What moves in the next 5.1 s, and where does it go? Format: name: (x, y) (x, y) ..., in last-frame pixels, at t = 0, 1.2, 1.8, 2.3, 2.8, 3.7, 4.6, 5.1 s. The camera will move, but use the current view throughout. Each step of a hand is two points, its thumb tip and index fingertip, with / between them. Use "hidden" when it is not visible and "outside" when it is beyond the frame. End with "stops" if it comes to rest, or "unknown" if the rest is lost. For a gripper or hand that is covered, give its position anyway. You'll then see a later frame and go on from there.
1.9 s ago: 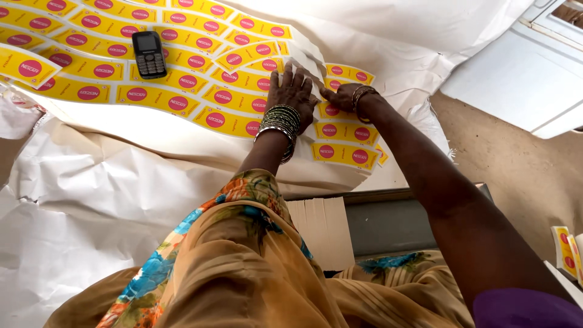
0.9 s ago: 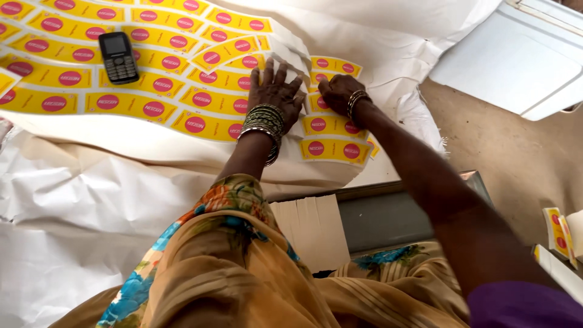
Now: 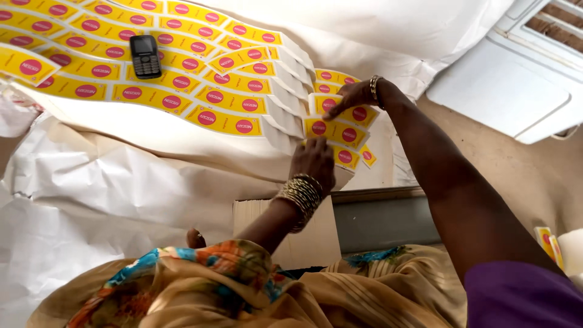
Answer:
bundle of yellow Nescafe cup blanks: (344, 113) (325, 127) (518, 61) (393, 225) (420, 239) (453, 251) (452, 249) (458, 246)
left hand: (328, 164)/(326, 147) (323, 163)/(321, 143) (320, 167)/(317, 152) (385, 228)/(380, 217) (380, 233)/(382, 237) (433, 259)/(456, 228) (419, 257)/(438, 230) (431, 253)/(436, 232)
right hand: (328, 118)/(333, 115) (325, 139)/(332, 123) (500, 70)/(497, 60) (398, 224)/(394, 220) (465, 237)/(433, 218) (450, 267)/(462, 242) (447, 271)/(474, 225) (469, 260)/(504, 226)

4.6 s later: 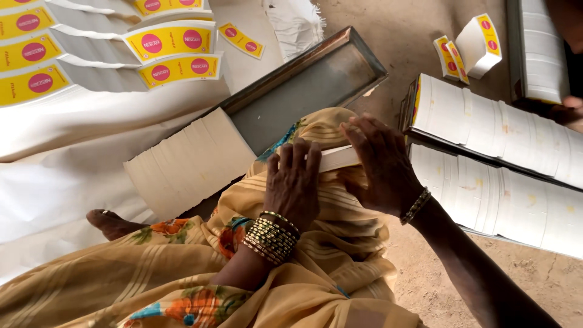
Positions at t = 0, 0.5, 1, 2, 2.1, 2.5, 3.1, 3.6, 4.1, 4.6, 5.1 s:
bundle of yellow Nescafe cup blanks: (337, 159) (335, 155) (342, 157) (338, 159) (337, 160) (335, 161) (328, 158) (334, 163) (333, 161) (338, 163) (351, 167)
left hand: (310, 179)/(316, 145) (319, 170)/(315, 148) (323, 171)/(313, 138) (313, 178)/(319, 147) (314, 172)/(316, 151) (312, 174)/(310, 154) (313, 170)/(299, 150) (317, 175)/(284, 131) (312, 171)/(302, 150) (312, 176)/(307, 156) (347, 180)/(338, 155)
right hand: (342, 180)/(346, 126) (348, 165)/(361, 119) (364, 171)/(369, 129) (349, 173)/(353, 137) (352, 175)/(352, 138) (337, 172)/(346, 130) (351, 172)/(352, 135) (357, 180)/(377, 135) (358, 163)/(371, 131) (359, 170)/(358, 142) (358, 185)/(365, 148)

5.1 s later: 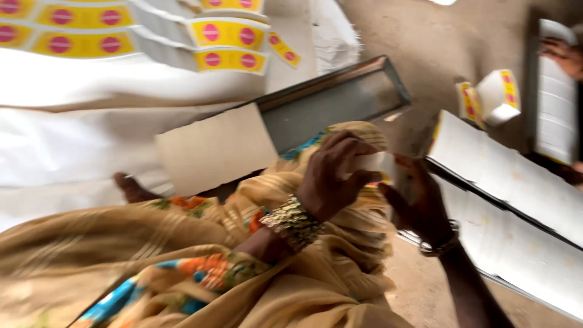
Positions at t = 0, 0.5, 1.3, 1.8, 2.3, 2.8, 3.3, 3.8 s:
bundle of yellow Nescafe cup blanks: (378, 169) (391, 148) (277, 138) (275, 141) (278, 140) (279, 144) (280, 142) (275, 135)
left hand: (376, 178)/(372, 152) (280, 111)/(277, 108) (262, 121)/(257, 113) (256, 122)/(257, 112) (273, 138)/(258, 111) (273, 138)/(259, 109) (274, 142)/(260, 109) (235, 42)/(235, 31)
right hand: (378, 189)/(391, 155) (397, 159)/(405, 137) (278, 141)/(289, 126) (270, 145)/(284, 133) (271, 132)/(273, 102) (274, 127)/(266, 108) (272, 127)/(271, 109) (258, 29)/(269, 5)

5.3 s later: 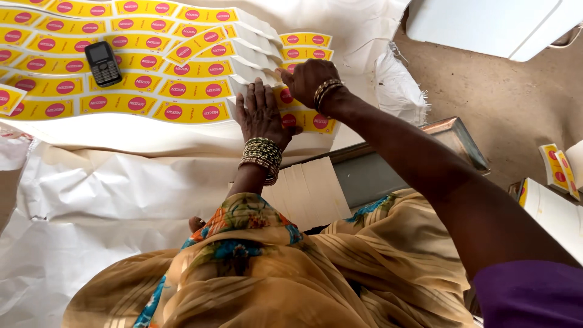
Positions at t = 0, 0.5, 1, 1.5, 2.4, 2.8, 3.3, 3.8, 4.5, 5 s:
bundle of yellow Nescafe cup blanks: (299, 97) (309, 96) (301, 93) (301, 95) (375, 200) (370, 215) (362, 206) (382, 220) (386, 209) (392, 210)
single yellow Nescafe cup blank: hidden hidden hidden hidden (403, 214) (397, 287) (407, 297) hidden hidden hidden
left hand: (300, 130)/(267, 86) (274, 114)/(261, 88) (294, 118)/(263, 84) (296, 119)/(261, 84) (367, 196)/(362, 184) (362, 206)/(356, 197) (349, 198)/(346, 189) (375, 211)/(373, 198) (335, 198)/(342, 194) (358, 197)/(376, 182)
right hand: (281, 72)/(304, 87) (295, 97)/(318, 97) (281, 75)/(298, 87) (286, 81)/(290, 78) (396, 150)/(388, 176) (396, 191)/(380, 192) (408, 302)/(402, 283) (405, 216)/(394, 205) (438, 205)/(432, 181) (406, 211)/(395, 189)

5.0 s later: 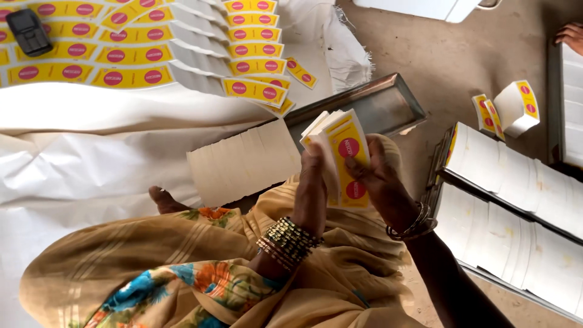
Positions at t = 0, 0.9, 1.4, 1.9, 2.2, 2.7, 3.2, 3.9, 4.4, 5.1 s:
bundle of yellow Nescafe cup blanks: (339, 157) (378, 186) (390, 182) (383, 176) (372, 177) (370, 186) (392, 163) (381, 167) (377, 177) (372, 173)
left hand: (309, 147)/(327, 136) (366, 199)/(370, 155) (366, 196)/(366, 151) (355, 193)/(358, 152) (352, 195)/(357, 151) (346, 192)/(347, 165) (378, 177)/(361, 131) (366, 181)/(360, 150) (347, 188)/(365, 154) (339, 186)/(359, 157)
right hand: (351, 157)/(344, 142) (387, 208)/(404, 158) (382, 208)/(418, 154) (443, 193)/(427, 155) (361, 206)/(392, 154) (389, 208)/(390, 172) (414, 174)/(443, 143) (383, 193)/(423, 139) (384, 196)/(398, 150) (386, 189)/(401, 146)

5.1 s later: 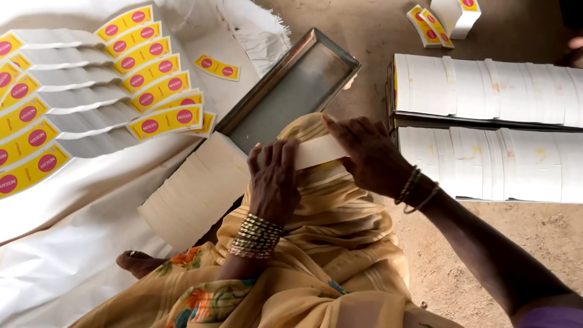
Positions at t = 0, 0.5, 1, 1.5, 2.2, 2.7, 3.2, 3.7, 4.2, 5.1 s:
bundle of yellow Nescafe cup blanks: (317, 152) (319, 143) (316, 145) (315, 148) (318, 147) (323, 156) (340, 154) (335, 156) (313, 148) (319, 152)
left hand: (291, 178)/(297, 142) (310, 162)/(283, 130) (306, 165)/(280, 137) (308, 164)/(290, 139) (301, 173)/(240, 136) (312, 174)/(292, 118) (314, 177)/(307, 147) (314, 178)/(307, 150) (306, 166)/(287, 141) (308, 173)/(275, 132)
right hand: (339, 161)/(331, 115) (357, 135)/(356, 107) (360, 157)/(372, 99) (325, 176)/(340, 112) (335, 158)/(340, 123) (349, 162)/(342, 126) (405, 143)/(382, 112) (350, 177)/(375, 111) (335, 162)/(338, 118) (337, 162)/(335, 132)

